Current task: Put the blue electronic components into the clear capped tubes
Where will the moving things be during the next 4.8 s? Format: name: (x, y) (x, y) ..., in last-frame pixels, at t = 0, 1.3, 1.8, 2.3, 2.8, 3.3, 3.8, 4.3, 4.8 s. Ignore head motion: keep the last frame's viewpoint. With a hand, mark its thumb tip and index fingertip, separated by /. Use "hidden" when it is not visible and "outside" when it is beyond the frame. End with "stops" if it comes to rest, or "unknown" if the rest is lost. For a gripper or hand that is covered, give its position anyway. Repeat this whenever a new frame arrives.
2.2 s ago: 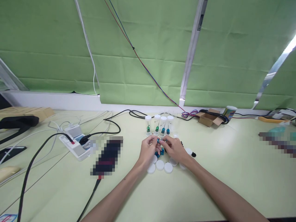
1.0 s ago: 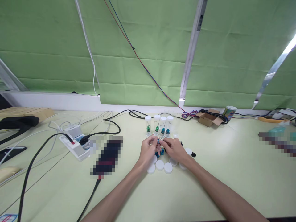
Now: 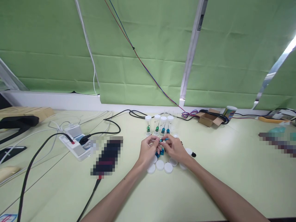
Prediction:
blue electronic component with wire leads: (160, 141) (161, 137) (161, 139) (167, 140) (166, 144) (169, 143) (170, 143) (176, 136) (166, 140)
left hand: (162, 137)/(160, 140) (162, 136)/(161, 140) (163, 137)/(161, 140) (164, 143)/(164, 143) (166, 147)/(167, 147) (163, 143)/(165, 141) (161, 143)/(163, 142) (159, 141)/(162, 143) (165, 144)/(162, 133)
right hand: (162, 142)/(162, 142) (164, 137)/(165, 139) (162, 140)/(162, 143) (169, 133)/(167, 133) (167, 136)/(167, 138) (171, 132)/(170, 136) (172, 132)/(171, 136) (181, 127)/(177, 129) (171, 134)/(168, 136)

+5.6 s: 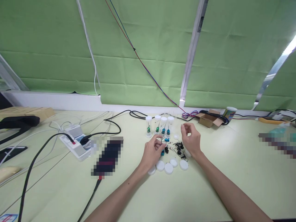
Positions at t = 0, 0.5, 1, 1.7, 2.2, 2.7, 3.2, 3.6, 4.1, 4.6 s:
blue electronic component with wire leads: hidden hidden (160, 143) (158, 138) (158, 139) (160, 139) (164, 137) (161, 136) (161, 138) (163, 139)
clear plastic tube: hidden hidden (177, 131) (164, 139) stops
left hand: (166, 144)/(164, 139) (164, 141)/(162, 140) (162, 137)/(160, 138) (156, 132)/(159, 135) (156, 132)/(158, 135) (157, 132)/(159, 136) (158, 132)/(163, 132) (155, 130)/(160, 134) (156, 131)/(158, 135) (158, 134)/(158, 140)
right hand: (182, 127)/(182, 126) (176, 132)/(181, 120) (175, 132)/(177, 122) (169, 144)/(162, 138) (168, 145)/(161, 138) stops

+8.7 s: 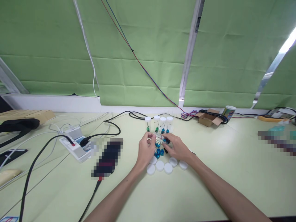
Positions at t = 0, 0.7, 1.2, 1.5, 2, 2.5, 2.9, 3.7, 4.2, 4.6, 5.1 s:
clear plastic tube: (162, 139) (162, 140) (162, 140) (161, 140) (162, 140) (162, 140) (162, 140) (164, 138) (164, 137) (180, 130) (181, 130)
left hand: (156, 135)/(155, 138) (156, 136)/(156, 138) (156, 136)/(158, 138) (156, 137)/(158, 138) (157, 137)/(160, 140) (158, 137)/(161, 142) (159, 138)/(163, 143) (164, 142)/(162, 132) (161, 139)/(162, 130) (155, 135)/(159, 137) (158, 138)/(160, 138)
right hand: (165, 144)/(160, 137) (165, 145)/(160, 137) (165, 145)/(160, 137) (165, 145)/(160, 137) (165, 145)/(160, 137) (165, 144)/(160, 137) (165, 143)/(160, 137) (167, 142)/(162, 135) (165, 140)/(163, 134) (176, 128)/(178, 123) (177, 128)/(179, 123)

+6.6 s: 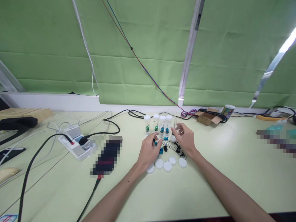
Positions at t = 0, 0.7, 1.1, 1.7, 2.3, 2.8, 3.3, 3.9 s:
blue electronic component with wire leads: hidden (159, 140) (144, 134) (146, 137) (147, 137) (156, 142) (156, 144) (157, 146)
clear plastic tube: (176, 131) (161, 137) (144, 131) (146, 133) (147, 133) (159, 138) (159, 140) (160, 143)
white plastic tube cap: hidden hidden (152, 149) (154, 148) (156, 141) (170, 127) (170, 130) (171, 133)
left hand: (161, 139)/(161, 134) (163, 142)/(162, 130) (150, 133)/(146, 126) (151, 136)/(148, 128) (152, 136)/(148, 127) (161, 143)/(162, 131) (161, 145)/(164, 133) (162, 147)/(166, 135)
right hand: (173, 128)/(176, 126) (162, 140)/(162, 133) (158, 144)/(155, 141) (156, 153)/(148, 155) (159, 144)/(152, 140) (171, 129)/(169, 125) (171, 130)/(167, 127) (168, 134)/(166, 131)

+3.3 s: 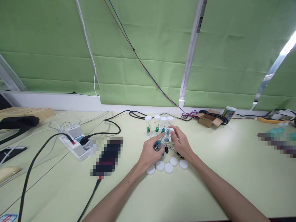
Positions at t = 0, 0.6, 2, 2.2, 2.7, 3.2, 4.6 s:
white plastic tube cap: (172, 131) (173, 135) (174, 135) (174, 135) (175, 134) (175, 135) (175, 137)
left hand: (162, 146)/(165, 134) (163, 148)/(167, 136) (167, 145)/(167, 137) (164, 138)/(164, 137) (161, 135)/(161, 136) (161, 137)/(160, 138) (165, 142)/(164, 140)
right hand: (172, 131)/(168, 128) (169, 135)/(168, 132) (169, 134)/(168, 135) (169, 133)/(168, 135) (170, 132)/(170, 135) (169, 133)/(169, 136) (169, 135)/(171, 140)

